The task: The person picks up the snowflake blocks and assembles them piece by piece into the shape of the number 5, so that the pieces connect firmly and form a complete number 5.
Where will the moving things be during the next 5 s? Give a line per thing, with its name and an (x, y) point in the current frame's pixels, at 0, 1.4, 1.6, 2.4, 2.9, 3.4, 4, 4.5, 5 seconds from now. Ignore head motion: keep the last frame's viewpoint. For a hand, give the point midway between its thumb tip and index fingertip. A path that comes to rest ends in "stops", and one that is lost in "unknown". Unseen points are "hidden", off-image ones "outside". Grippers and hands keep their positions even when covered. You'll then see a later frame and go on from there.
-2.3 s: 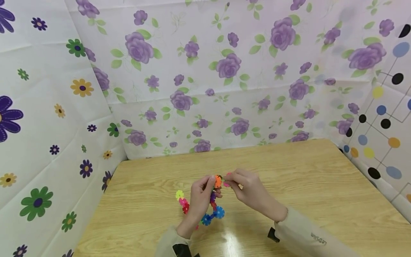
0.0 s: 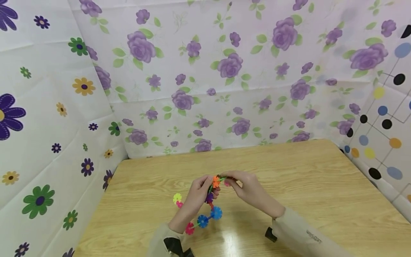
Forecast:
multicolored snowflake block chain: (211, 205) (208, 194) (208, 195) (210, 203) (211, 206) (212, 208) (210, 210) (208, 213) (208, 215)
light green snowflake block: (222, 178) (195, 169) (198, 171) (205, 177) (207, 178) (210, 179) (211, 183) (212, 186) (214, 189)
pink snowflake block: (227, 183) (227, 183) (227, 183) (230, 183) (222, 173) (216, 174) (217, 179) (219, 183) (220, 186)
left hand: (213, 179) (196, 166) (197, 168) (204, 173) (206, 176) (208, 179) (211, 181) (212, 182) (214, 186)
right hand: (220, 177) (229, 176) (228, 178) (228, 178) (220, 168) (213, 167) (214, 175) (216, 181) (215, 184)

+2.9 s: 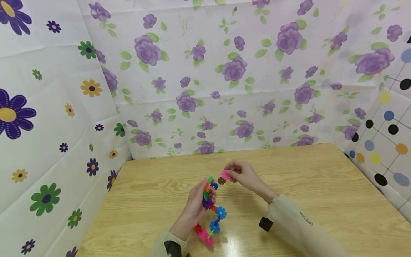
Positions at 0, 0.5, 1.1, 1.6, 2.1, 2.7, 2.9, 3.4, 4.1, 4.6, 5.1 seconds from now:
multicolored snowflake block chain: (214, 208) (214, 210) (212, 212) (211, 215) (210, 217) (217, 212) (216, 209) (215, 204) (216, 204) (216, 206) (215, 210)
light green snowflake block: (210, 180) (213, 181) (214, 185) (215, 188) (217, 191) (214, 180) (208, 179) (198, 183) (196, 185) (196, 187) (198, 189)
pink snowflake block: (225, 175) (219, 175) (220, 181) (222, 185) (223, 188) (222, 175) (215, 173) (199, 174) (197, 177) (197, 179) (200, 181)
left hand: (209, 178) (211, 181) (214, 183) (215, 184) (217, 188) (214, 176) (209, 174) (195, 171) (193, 177) stops
right hand: (223, 170) (216, 169) (217, 177) (219, 183) (218, 186) (220, 170) (221, 168) (222, 176) (223, 181) (220, 180) (219, 179)

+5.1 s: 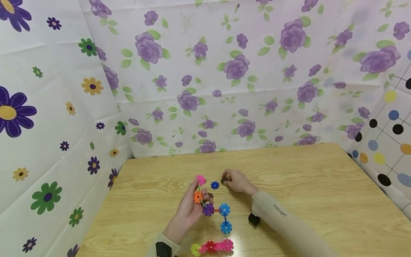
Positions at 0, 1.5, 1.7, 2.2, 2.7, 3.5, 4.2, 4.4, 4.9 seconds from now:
multicolored snowflake block chain: (216, 210) (221, 217) (222, 216) (226, 219) (226, 221) (227, 224) (226, 218) (226, 218) (217, 216)
light green snowflake block: (199, 188) (208, 191) (209, 190) (212, 192) (211, 193) (212, 193) (205, 195) (204, 195) (195, 195)
pink snowflake block: (201, 180) (210, 182) (212, 182) (214, 183) (214, 185) (215, 185) (208, 186) (207, 186) (198, 185)
brown snowflake block: (223, 180) (222, 177) (221, 178) (222, 180) (220, 182) (221, 182) (212, 179) (211, 179) (201, 178)
left hand: (196, 178) (206, 180) (208, 179) (211, 181) (211, 181) (213, 181) (208, 176) (206, 177) (196, 177)
right hand: (220, 179) (219, 175) (217, 177) (217, 179) (217, 181) (216, 181) (211, 171) (213, 170) (214, 179)

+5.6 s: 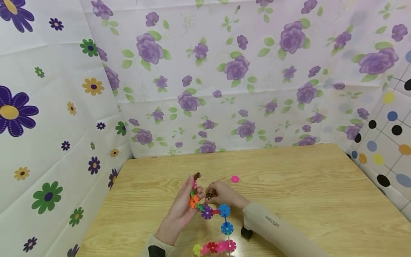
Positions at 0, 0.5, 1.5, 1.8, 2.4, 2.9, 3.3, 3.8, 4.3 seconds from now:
multicolored snowflake block chain: (216, 212) (218, 214) (220, 217) (220, 217) (220, 220) (220, 224) (221, 225) (224, 228) (224, 230)
light green snowflake block: (193, 193) (195, 195) (200, 195) (200, 195) (202, 195) (206, 196) (209, 196) (210, 196) hidden
pink snowflake block: (195, 184) (197, 186) (202, 186) (202, 186) (206, 187) (211, 188) stops
brown snowflake block: (197, 176) (200, 178) (206, 179) (206, 179) (209, 179) (215, 182) (219, 183) (222, 184) (223, 186)
brown snowflake block: (209, 196) (213, 195) (220, 181) (224, 179) (227, 177) (225, 177) (225, 179) (229, 182) (230, 184)
left hand: (193, 175) (197, 176) (204, 177) (204, 176) (207, 177) (213, 180) (216, 182) (219, 185) (221, 185)
right hand: (204, 196) (209, 192) (217, 175) (220, 173) (224, 171) (223, 172) (224, 175) (228, 184) (229, 186)

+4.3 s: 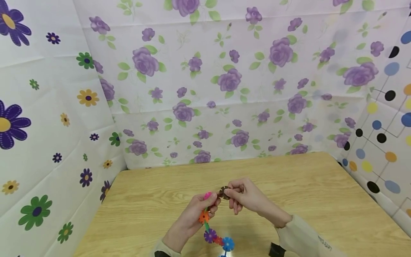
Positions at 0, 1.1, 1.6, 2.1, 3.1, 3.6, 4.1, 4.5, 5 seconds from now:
multicolored snowflake block chain: (219, 241) (218, 240) (217, 236) (218, 236) (214, 224) (214, 226) (214, 226) (215, 226) (213, 232)
light green snowflake block: hidden (206, 206) hidden hidden (194, 201) (195, 204) (195, 204) (196, 203) (196, 207)
pink snowflake block: (208, 196) (210, 196) (206, 194) (206, 196) (198, 194) (198, 196) (198, 196) (198, 195) (199, 200)
brown snowflake block: (218, 195) (220, 196) (216, 192) (216, 192) (201, 186) (201, 188) (201, 189) (202, 188) (203, 192)
brown snowflake block: (225, 193) (228, 194) (223, 190) (222, 189) (205, 182) (206, 184) (206, 184) (206, 183) (208, 187)
dark blue snowflake block: (211, 196) (211, 196) (211, 196) (211, 196) (211, 196) (213, 201) (215, 193) (215, 186) (218, 186)
left hand: (216, 194) (218, 195) (217, 189) (214, 189) (199, 183) (200, 185) (201, 185) (199, 183) (202, 187)
right hand: (224, 195) (224, 195) (225, 188) (221, 189) (210, 194) (209, 200) (212, 190) (213, 186) (214, 187)

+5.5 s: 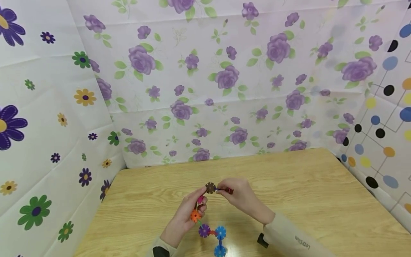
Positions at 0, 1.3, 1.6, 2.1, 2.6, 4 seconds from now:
multicolored snowflake block chain: (213, 232) (218, 231) (218, 234) (218, 234) (217, 229) (216, 222)
pink snowflake block: (200, 200) (202, 200) (204, 203) (202, 203) (199, 201) (193, 196)
brown snowflake block: (205, 193) hidden hidden hidden hidden (195, 187)
brown snowflake block: (210, 188) (215, 187) (217, 190) (215, 189) (207, 185) (198, 180)
dark blue snowflake block: (219, 189) (223, 191) (222, 194) (220, 192) (216, 186) (206, 180)
left hand: (205, 187) (210, 184) (211, 186) (209, 186) (209, 185) (201, 179)
right hand: (214, 189) (219, 192) (220, 195) (216, 193) (212, 188) (230, 183)

